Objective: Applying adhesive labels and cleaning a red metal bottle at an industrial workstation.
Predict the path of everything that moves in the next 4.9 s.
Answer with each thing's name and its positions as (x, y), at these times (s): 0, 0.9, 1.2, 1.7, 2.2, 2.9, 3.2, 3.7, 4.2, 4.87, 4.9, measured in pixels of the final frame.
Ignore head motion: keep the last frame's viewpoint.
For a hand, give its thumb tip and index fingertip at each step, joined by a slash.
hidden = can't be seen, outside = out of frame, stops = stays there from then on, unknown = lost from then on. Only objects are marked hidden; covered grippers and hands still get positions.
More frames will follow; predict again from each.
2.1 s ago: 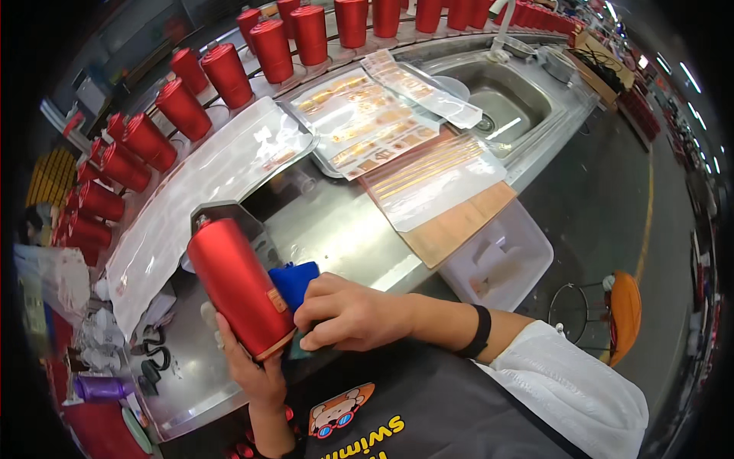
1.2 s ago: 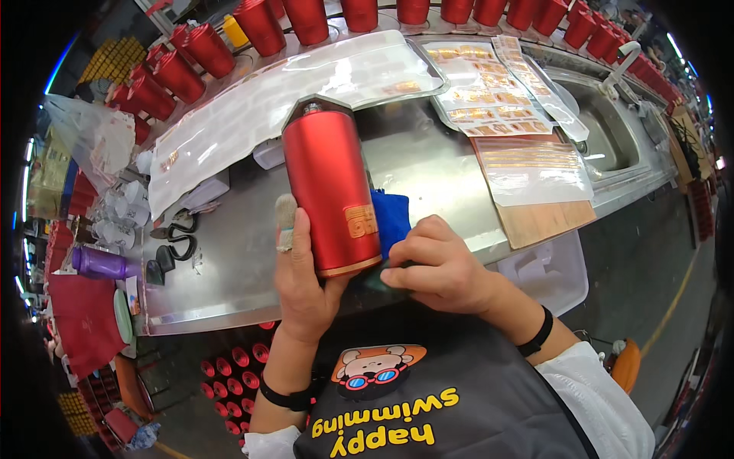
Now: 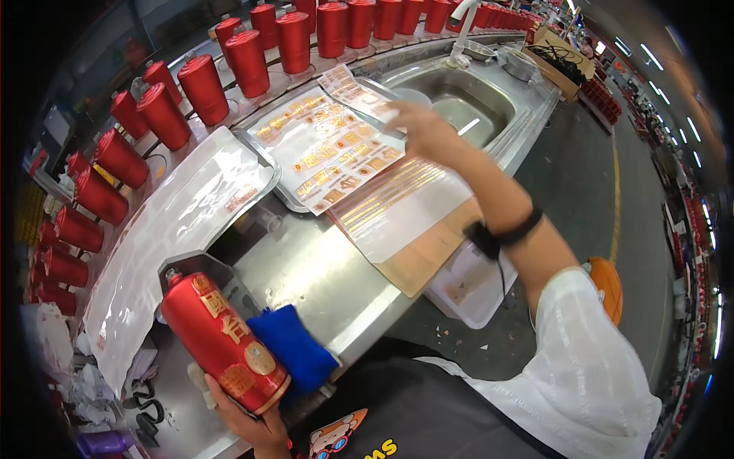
gold lettering decal: (241, 197) (241, 197) (241, 197) (241, 197) (241, 197) (230, 203) (227, 185) (230, 159) (188, 216) (186, 380) (188, 380)
left hand: (268, 397)/(205, 376) (267, 408)/(210, 385) (291, 403)/(221, 386) (287, 394)/(221, 375) (276, 405)/(211, 383) (261, 417)/(219, 377) (266, 414)/(225, 375) (269, 414)/(227, 374) (296, 393)/(214, 364) (288, 381)/(209, 359) (287, 382)/(209, 360)
right hand: (405, 137)/(380, 130) (395, 108)/(411, 104) (402, 103)/(406, 96) (325, 96)/(335, 89) (390, 113)/(400, 101) (276, 170)/(252, 187) (267, 162)/(252, 168) (254, 142)/(267, 132) (229, 177)/(234, 169) (258, 304)/(258, 292) (259, 305)/(258, 293)

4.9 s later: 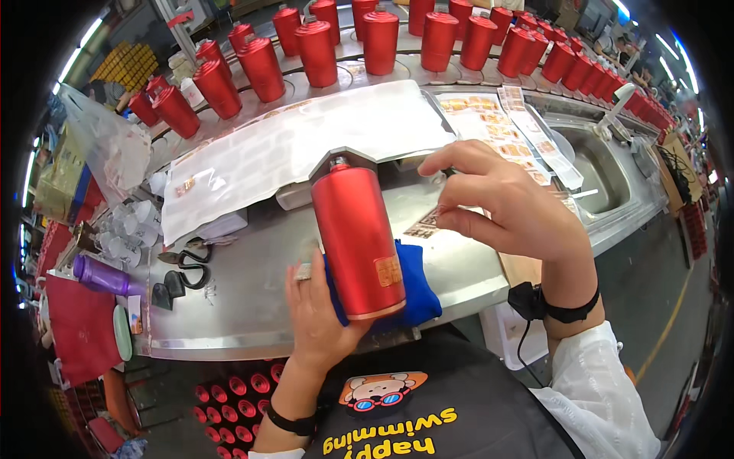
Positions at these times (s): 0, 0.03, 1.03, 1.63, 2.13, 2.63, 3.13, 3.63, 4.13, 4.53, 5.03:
dark green squeegee card: hidden hidden hidden hidden hidden (415, 272) (400, 284) stops
gold lettering decal: (427, 224) (428, 225) (354, 214) (358, 221) (354, 220) (355, 214) stops
left hand: (385, 310)/(329, 250) (383, 310)/(327, 251) (350, 224)/(316, 189) (346, 215)/(314, 186) (348, 222)/(314, 190) (355, 224)/(313, 190) (355, 224)/(316, 187) (358, 228)/(314, 189) (357, 222)/(317, 184) unknown
right hand: (445, 220)/(454, 211) (444, 222)/(453, 211) (364, 195)/(373, 182) (362, 214)/(379, 203) unknown

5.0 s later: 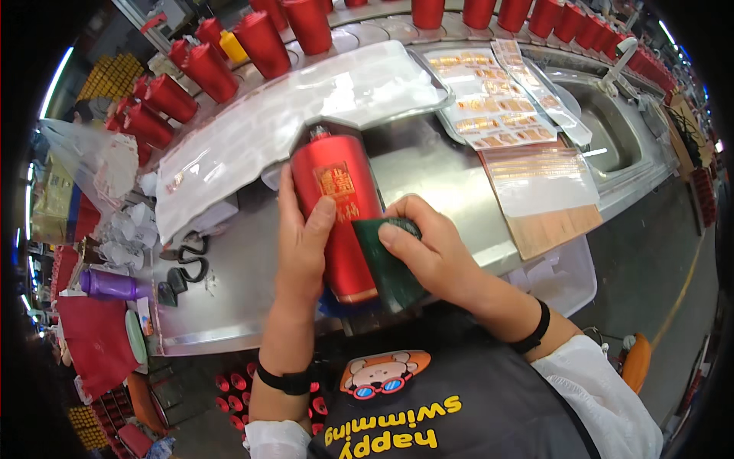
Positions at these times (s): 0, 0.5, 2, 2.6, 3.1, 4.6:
dark green squeegee card: (390, 260) (392, 263) (412, 209) (369, 169) (337, 180) (338, 151)
left hand: (334, 199)/(298, 162) (336, 205)/(297, 168) (336, 211)/(298, 170) (338, 210)/(301, 170) (339, 223)/(298, 180) (326, 252)/(279, 201)
right hand: (383, 231)/(386, 224) (384, 235)/(386, 229) (403, 209)/(400, 184) (379, 197)/(337, 175) (361, 184)/(365, 178) (331, 157)/(327, 137)

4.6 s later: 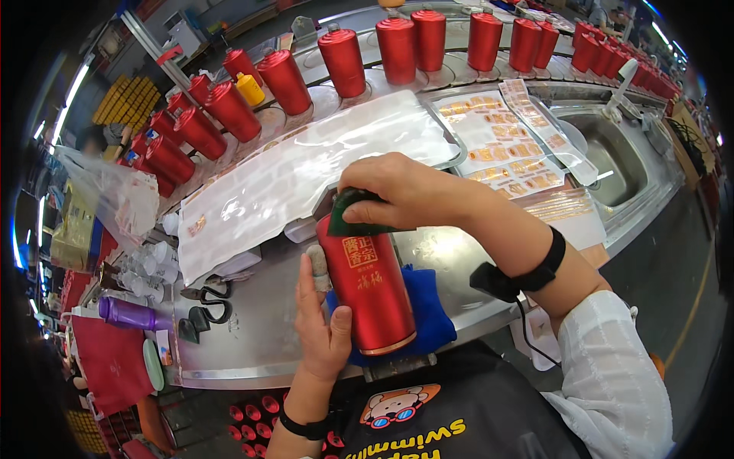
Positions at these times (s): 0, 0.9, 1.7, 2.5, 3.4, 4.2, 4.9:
red metal bottle with gold labels: (367, 279) (371, 273) (221, 423) hidden hidden hidden hidden
dark green squeegee card: (359, 215) (385, 206) (365, 237) hidden hidden hidden hidden
gold lettering decal: (361, 255) (367, 250) (227, 423) hidden hidden hidden hidden
left hand: (349, 307)/(303, 257) (311, 200)/(348, 199) (159, 435)/(162, 414) (243, 349)/(238, 350) (290, 331)/(282, 327) (312, 388)/(308, 376) (260, 399)/(258, 385)
right hand: (353, 221)/(348, 200) (388, 236)/(388, 219) (360, 227)/(336, 201) (284, 370)/(248, 364) (289, 379)/(253, 368) (323, 55)/(310, 48) (296, 39)/(307, 31)

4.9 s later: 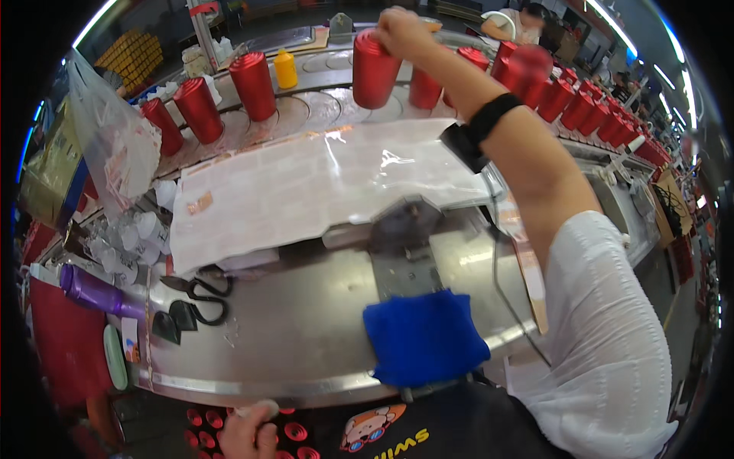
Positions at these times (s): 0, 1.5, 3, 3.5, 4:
plain red metal bottle: (375, 71) (416, 294) (383, 315) (376, 306) (392, 292)
left hand: (271, 423)/(266, 406) (433, 369)/(391, 308) (398, 375)/(353, 329) (394, 369)/(344, 323) (414, 375)/(362, 320)
right hand: (366, 34)/(378, 30) (452, 296)/(442, 260) (512, 153)/(518, 147) (497, 148)/(508, 147) (515, 142)/(521, 146)

